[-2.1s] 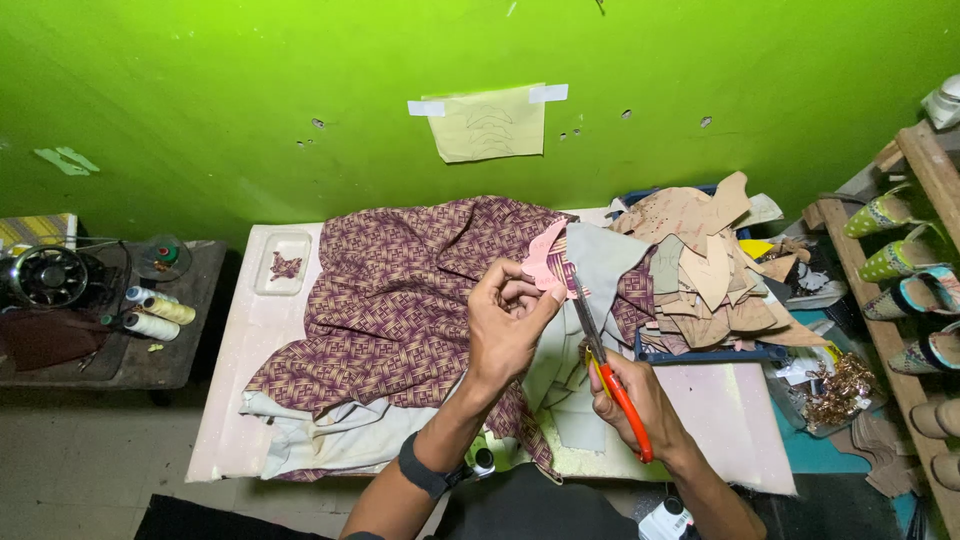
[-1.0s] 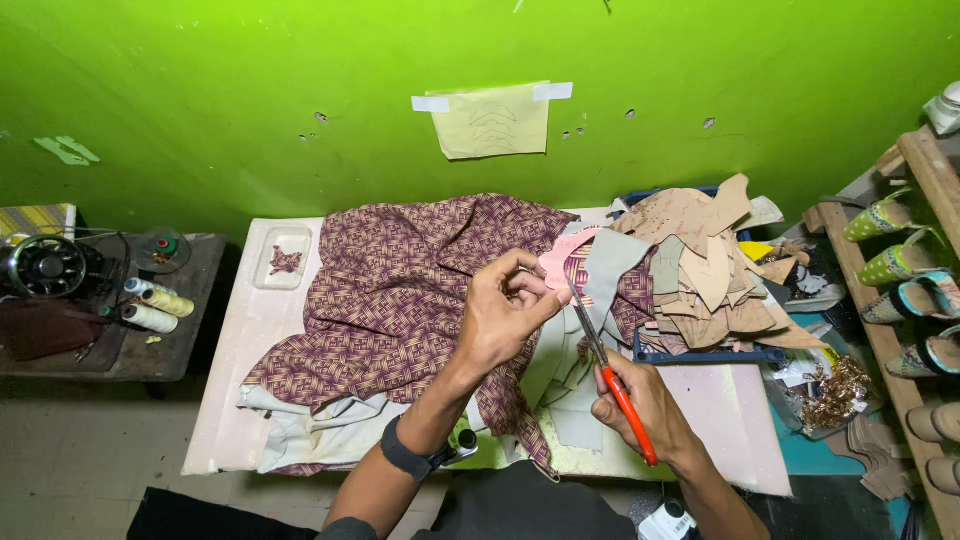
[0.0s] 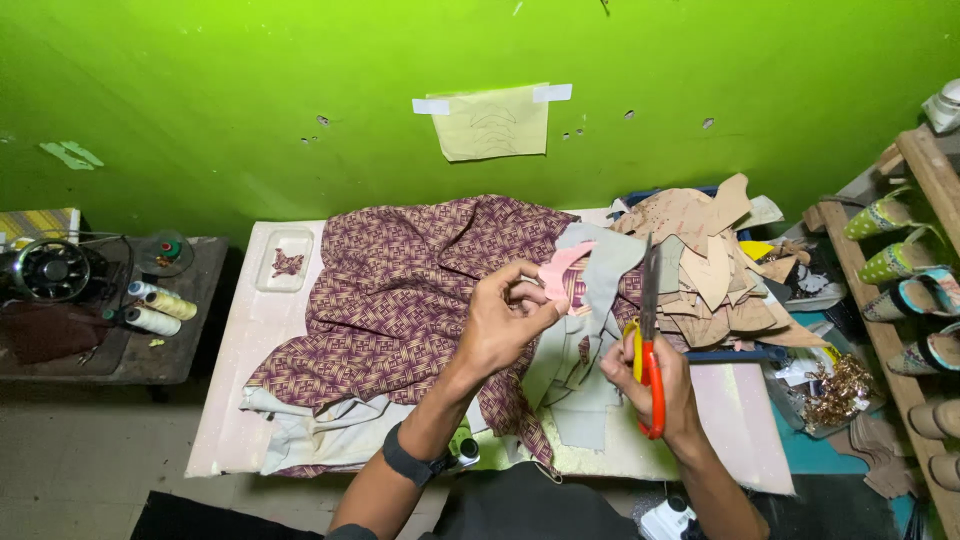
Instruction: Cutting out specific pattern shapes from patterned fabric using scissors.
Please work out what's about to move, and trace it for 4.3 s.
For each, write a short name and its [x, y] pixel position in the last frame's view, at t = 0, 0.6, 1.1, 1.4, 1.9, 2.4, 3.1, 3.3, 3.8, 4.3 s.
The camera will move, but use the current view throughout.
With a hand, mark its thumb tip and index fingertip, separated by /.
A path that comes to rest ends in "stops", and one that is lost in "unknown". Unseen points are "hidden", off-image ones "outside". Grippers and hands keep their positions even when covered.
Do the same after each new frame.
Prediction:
scissors with orange and yellow handles: [648, 333] [641, 317] [654, 309] [656, 308] [657, 309] [649, 342] [602, 383] stops
pink pattern template with patterned fabric piece: [559, 276] [580, 303] [586, 304] [586, 305] [586, 303] [562, 286] stops
left hand: [561, 302]/[548, 290] [575, 331]/[563, 311] [575, 320]/[567, 283] [578, 327]/[587, 293] [576, 328]/[587, 286] [562, 318]/[561, 272] [554, 311]/[551, 268] stops
right hand: [604, 363]/[626, 363] [592, 341]/[617, 331] [600, 341]/[624, 332] [596, 343]/[623, 334] [597, 342]/[623, 334] [604, 367]/[628, 363] [599, 416]/[602, 405] [592, 413]/[608, 405] [605, 415]/[607, 406] [614, 419]/[612, 412]

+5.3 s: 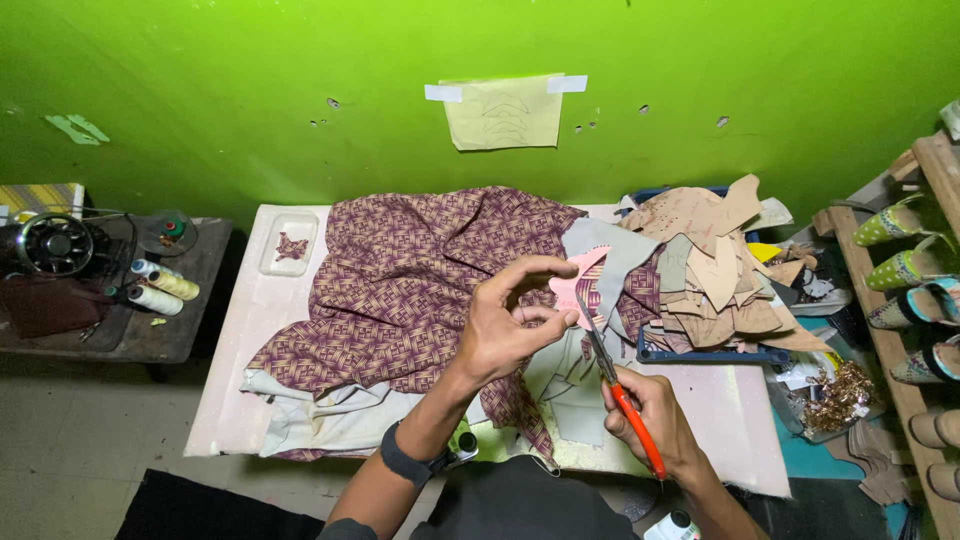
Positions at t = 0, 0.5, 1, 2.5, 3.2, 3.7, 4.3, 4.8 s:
scissors with orange and yellow handles: [610, 378] [610, 377] [612, 377] [650, 335] [669, 320] [660, 328] [643, 337] [650, 336]
pink pattern template with patterned fabric piece: [574, 287] [575, 289] [580, 294] [571, 362] [576, 323] [578, 335] [567, 345] [566, 356]
left hand: [569, 314]/[571, 265] [571, 318]/[571, 267] [578, 323]/[578, 275] [543, 382]/[582, 280] [577, 352]/[566, 284] [578, 356]/[590, 326] [569, 344]/[576, 336] [563, 349]/[564, 343]
right hand: [603, 420]/[621, 409] [597, 417]/[621, 409] [602, 415]/[618, 408] [603, 359]/[632, 361] [609, 343]/[633, 345] [603, 347]/[625, 349] [593, 358]/[615, 357] [602, 356]/[624, 356]

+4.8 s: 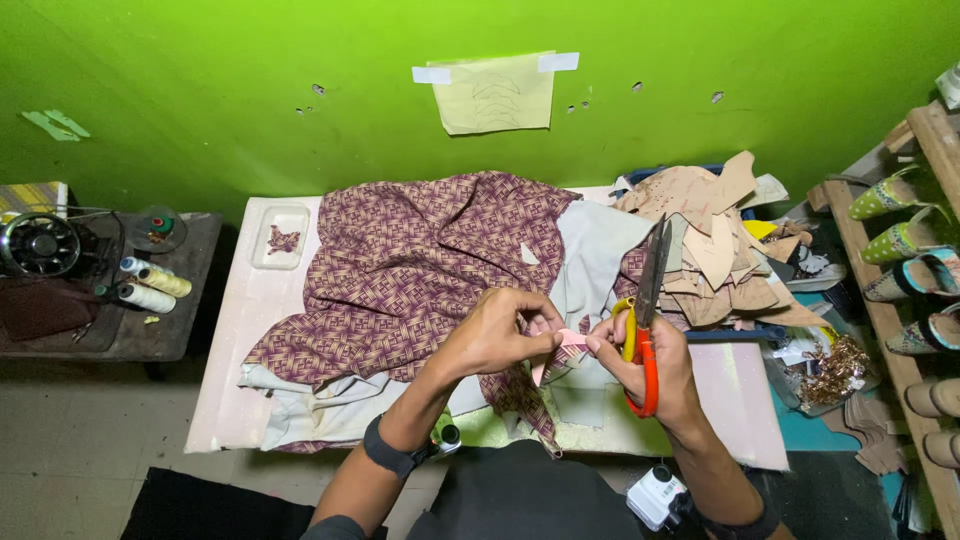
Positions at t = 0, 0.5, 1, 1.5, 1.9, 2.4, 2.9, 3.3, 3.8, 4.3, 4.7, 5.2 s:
scissors with orange and yellow handles: [643, 320] [632, 322] [624, 367] [616, 402] [611, 403] [606, 405] stops
pink pattern template with patterned fabric piece: [559, 343] [555, 344] [517, 318] [509, 335] [509, 344] [499, 346] stops
left hand: [556, 336]/[557, 330] [561, 339]/[561, 333] [524, 309]/[526, 306] [522, 323]/[531, 324] [523, 334]/[532, 333] [514, 334]/[525, 335] stops
right hand: [595, 342]/[618, 340] [591, 346]/[613, 345] [612, 389]/[635, 377] [618, 431]/[640, 415] [614, 428]/[629, 425] [617, 432]/[628, 425] [607, 429]/[627, 426] [604, 429]/[626, 423] [606, 429]/[629, 422] [608, 428]/[629, 421] [606, 428]/[626, 419] [610, 433]/[638, 421]

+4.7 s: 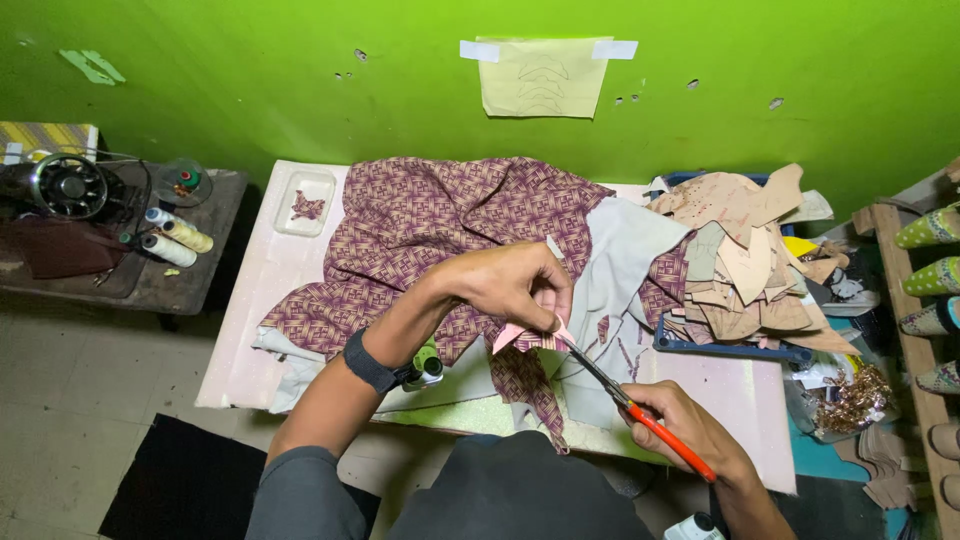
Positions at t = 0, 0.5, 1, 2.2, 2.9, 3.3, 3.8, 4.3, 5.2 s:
pink pattern template with patterned fabric piece: [533, 336] [533, 334] [535, 337] [536, 341] [534, 345] [533, 345] [534, 352] stops
left hand: [552, 331]/[557, 329] [550, 328]/[555, 328] [551, 330]/[560, 332] [550, 335]/[561, 337] [557, 343]/[565, 342] [556, 340]/[562, 341] [559, 348]/[565, 347] [562, 351]/[568, 349] [567, 354]/[572, 353]
right hand: [630, 430]/[648, 423] [633, 436]/[659, 427] [634, 441]/[654, 421] [648, 445]/[649, 425] [640, 446]/[653, 423] stops

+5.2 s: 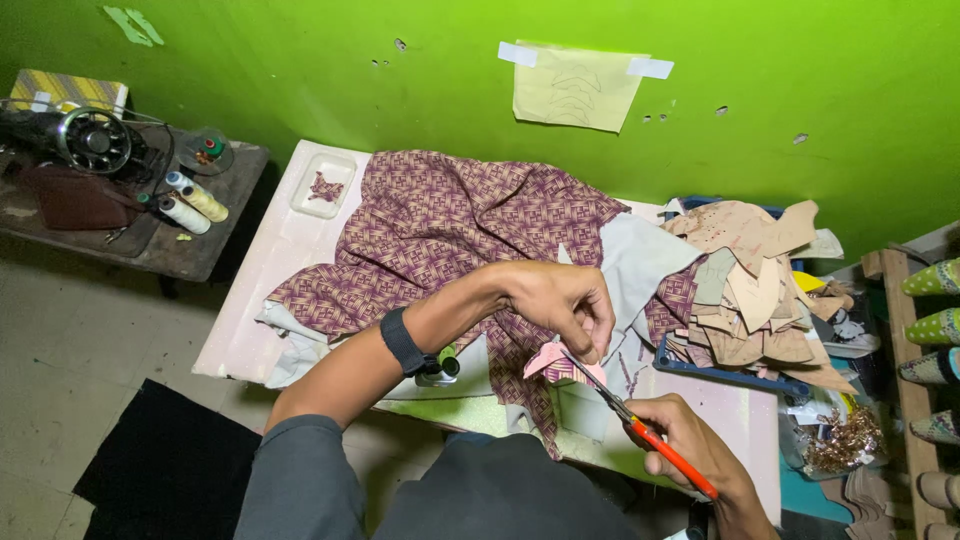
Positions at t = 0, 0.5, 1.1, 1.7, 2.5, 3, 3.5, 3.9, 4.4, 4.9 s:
scissors with orange and yellow handles: [627, 417] [626, 419] [627, 419] [643, 415] [676, 321] [678, 326] [684, 337] [650, 378] [633, 397] [633, 398]
pink pattern template with patterned fabric piece: [558, 361] [562, 372] [563, 377] [579, 323] [609, 322] [614, 323] [609, 325] [571, 285] [586, 299] [571, 292]
left hand: [587, 364]/[592, 363] [590, 369]/[595, 369] [589, 373]/[597, 375] [584, 312]/[595, 312] [606, 304]/[611, 292] [610, 304]/[614, 296] [605, 307]/[606, 302] [562, 271]/[561, 263] [583, 285]/[583, 275] [567, 279]/[566, 268]
right hand: [653, 465]/[660, 437] [651, 471]/[660, 438] [650, 471]/[655, 436] [665, 475]/[652, 432] [616, 335]/[644, 332] [619, 336]/[649, 333] [621, 338]/[651, 340] [635, 400]/[646, 391] [641, 421]/[633, 423] [649, 428]/[635, 429]

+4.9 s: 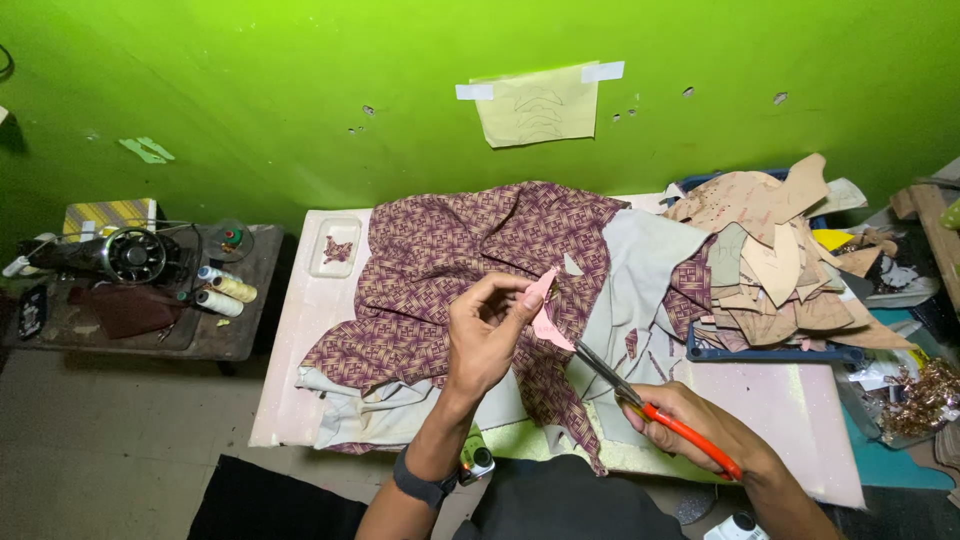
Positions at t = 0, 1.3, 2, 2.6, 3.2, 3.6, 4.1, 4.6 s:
scissors with orange and yellow handles: [636, 401] [619, 383] [618, 377] [615, 378] [604, 370] [600, 365] [633, 347] [648, 376]
pink pattern template with patterned fabric piece: [545, 310] [569, 322] [570, 321] [569, 318] [567, 315] [564, 313] [564, 312] [572, 356]
left hand: [537, 299]/[536, 288] [556, 316]/[543, 308] [554, 313]/[525, 315] [557, 315]/[525, 317] [557, 309]/[542, 294] [555, 306]/[544, 301] [546, 305]/[537, 305] [564, 354]/[556, 351]
right hand: [651, 431]/[649, 430] [618, 420]/[625, 400] [630, 415]/[629, 401] [620, 414]/[628, 400] [610, 410]/[616, 397] [604, 404]/[613, 401] [609, 367]/[636, 375] [649, 404]/[662, 382]

